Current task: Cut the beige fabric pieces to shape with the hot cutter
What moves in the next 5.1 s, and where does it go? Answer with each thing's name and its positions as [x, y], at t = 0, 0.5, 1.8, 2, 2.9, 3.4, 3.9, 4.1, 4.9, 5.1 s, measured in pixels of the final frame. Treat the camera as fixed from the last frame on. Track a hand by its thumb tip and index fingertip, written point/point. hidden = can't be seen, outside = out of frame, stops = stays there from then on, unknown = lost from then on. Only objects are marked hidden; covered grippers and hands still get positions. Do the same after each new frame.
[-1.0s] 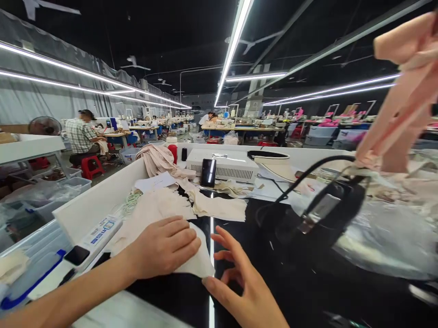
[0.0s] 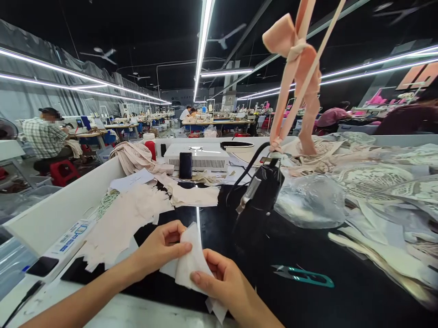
beige fabric piece: [192, 264] [182, 266] [182, 250] [184, 252] [186, 261] [186, 262] [185, 261] [185, 259] stops
black hot cutter: [259, 199] [259, 199] [259, 199] [259, 199] [259, 199] [237, 194] [238, 217] [234, 218] [228, 217] [228, 217]
left hand: [196, 245]/[182, 243] [189, 244]/[181, 249] [196, 269]/[195, 257] [197, 275]/[199, 263] [196, 288]/[207, 279] [204, 297]/[207, 297] [206, 290]/[206, 301] [205, 288]/[208, 300] [210, 282]/[206, 287] [209, 280]/[208, 283]
right hand: [192, 272]/[190, 264] [179, 289]/[183, 280] [212, 233]/[196, 225] [212, 238]/[197, 229] [248, 223]/[296, 194] [216, 207]/[236, 196] [229, 241]/[239, 220] [226, 242]/[236, 222] [220, 241]/[230, 224] [221, 243]/[231, 226]

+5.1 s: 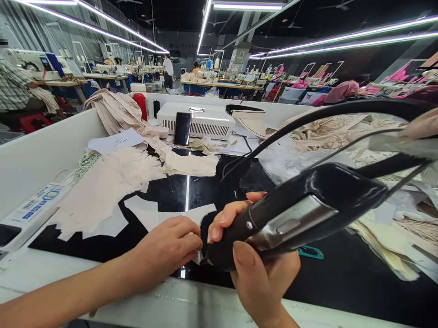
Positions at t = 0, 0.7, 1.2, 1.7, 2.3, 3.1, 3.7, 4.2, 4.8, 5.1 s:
beige fabric piece: [177, 220] [176, 221] [174, 220] [173, 220] [173, 220] [174, 228] [174, 236] [171, 231] stops
black hot cutter: [292, 216] [291, 215] [292, 216] [291, 211] [291, 212] [297, 217] [292, 182] [282, 184] stops
left hand: [201, 250]/[200, 252] [192, 259]/[202, 263] [192, 260]/[199, 263] [192, 261]/[198, 264] [191, 261]/[199, 263] [185, 270]/[196, 269] [209, 248]/[217, 242] [208, 245]/[216, 235] [205, 243]/[215, 234] [205, 242]/[214, 232]
right hand: [236, 235]/[250, 209] [236, 232]/[250, 199] [236, 230]/[250, 198] [241, 225]/[256, 195] [237, 223]/[253, 196] [243, 222]/[257, 200] [249, 184]/[263, 182] [244, 186]/[261, 180] [243, 185]/[262, 178] [242, 185]/[259, 182]

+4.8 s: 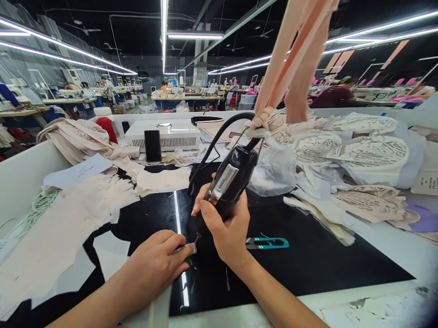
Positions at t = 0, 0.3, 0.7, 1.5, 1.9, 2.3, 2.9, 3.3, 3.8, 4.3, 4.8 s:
black hot cutter: [226, 190] [226, 189] [225, 189] [224, 189] [229, 193] [230, 196] [235, 199] [220, 193] [227, 191] [224, 192] [221, 203]
left hand: [185, 262]/[194, 249] [185, 261]/[192, 247] [184, 262]/[190, 245] [184, 261]/[191, 243] [185, 260]/[191, 243] [183, 260]/[192, 254] [174, 265]/[185, 261] stops
right hand: [198, 198]/[214, 187] [198, 198]/[213, 191] [198, 198]/[212, 193] [200, 195]/[212, 193] [201, 201]/[214, 196] [201, 204]/[215, 200] [206, 208]/[218, 199] [193, 199]/[206, 189] [198, 198]/[210, 189] [200, 198]/[213, 187] [196, 212]/[206, 202]

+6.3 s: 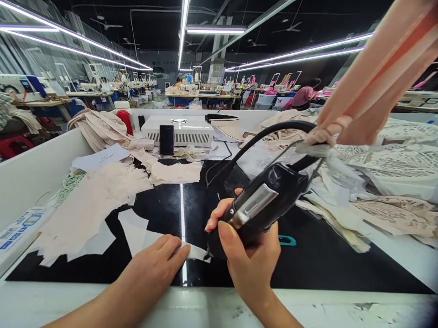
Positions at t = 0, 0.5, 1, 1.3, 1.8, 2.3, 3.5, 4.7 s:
beige fabric piece: [156, 242] [157, 246] [157, 245] [157, 244] [156, 244] [157, 243] [171, 239] [165, 244]
black hot cutter: [257, 208] [234, 190] [223, 186] [215, 185] [207, 182] [213, 182] [258, 201] [258, 206]
left hand: [174, 258]/[188, 251] [196, 294]/[194, 253] [198, 294]/[195, 254] [200, 291]/[194, 253] [200, 288]/[195, 252] [200, 289]/[195, 253] [175, 246]/[180, 235] [191, 275]/[201, 266]
right hand: [217, 217]/[235, 204] [203, 195]/[219, 185] [195, 191]/[209, 183] [189, 192]/[203, 183] [183, 189]/[194, 184] [186, 189]/[197, 183] [221, 211]/[234, 194] [219, 218]/[233, 202]

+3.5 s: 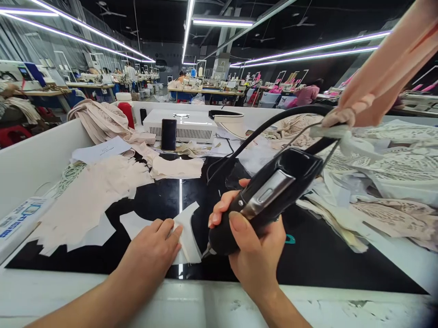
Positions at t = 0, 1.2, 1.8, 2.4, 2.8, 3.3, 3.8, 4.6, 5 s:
beige fabric piece: [171, 233] [165, 237] [163, 236] [162, 233] [160, 235] [159, 234] [160, 267] [163, 270] [164, 270]
black hot cutter: [266, 199] [265, 204] [264, 204] [261, 189] [252, 191] [241, 184] [256, 200] stops
left hand: [175, 240]/[180, 230] [190, 268]/[200, 260] [189, 263]/[196, 255] [185, 264]/[198, 256] [184, 263]/[198, 256] [182, 262]/[199, 254] [195, 303]/[200, 269] [186, 269]/[193, 253] [184, 269]/[192, 250]
right hand: [226, 207]/[240, 191] [223, 213]/[238, 198] [225, 213]/[240, 192] [227, 198]/[240, 179] [218, 200]/[231, 188] [211, 190]/[223, 183] [216, 209]/[228, 198] [220, 213]/[230, 200] [220, 213]/[231, 201]

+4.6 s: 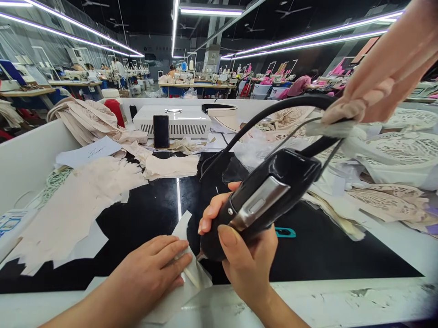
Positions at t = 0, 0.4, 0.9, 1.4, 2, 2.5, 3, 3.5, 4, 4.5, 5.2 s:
black hot cutter: [260, 203] [260, 203] [260, 204] [249, 191] [240, 185] [230, 188] [231, 188] [229, 176] [224, 172] [224, 169] [274, 171]
teal thread snips: [284, 232] [284, 232] [284, 232] [284, 232] [284, 232] [284, 232] [284, 232] [284, 232] [284, 232] [284, 232] [270, 232]
left hand: [185, 274]/[192, 256] [183, 275]/[191, 253] [182, 276]/[195, 259] [183, 277]/[194, 259] [183, 276]/[194, 259] [179, 261]/[187, 247] [170, 237]/[186, 239] [169, 241]/[185, 238] [168, 239]/[184, 236] [167, 239]/[182, 233] [187, 250]/[185, 254]
right hand: [218, 218]/[228, 202] [217, 218]/[229, 203] [220, 220]/[231, 194] [213, 204]/[227, 187] [208, 196]/[219, 188] [201, 196]/[214, 184] [199, 198]/[213, 183] [200, 189]/[214, 180] [197, 184]/[211, 174] [196, 181]/[212, 176] [249, 220]/[253, 185]

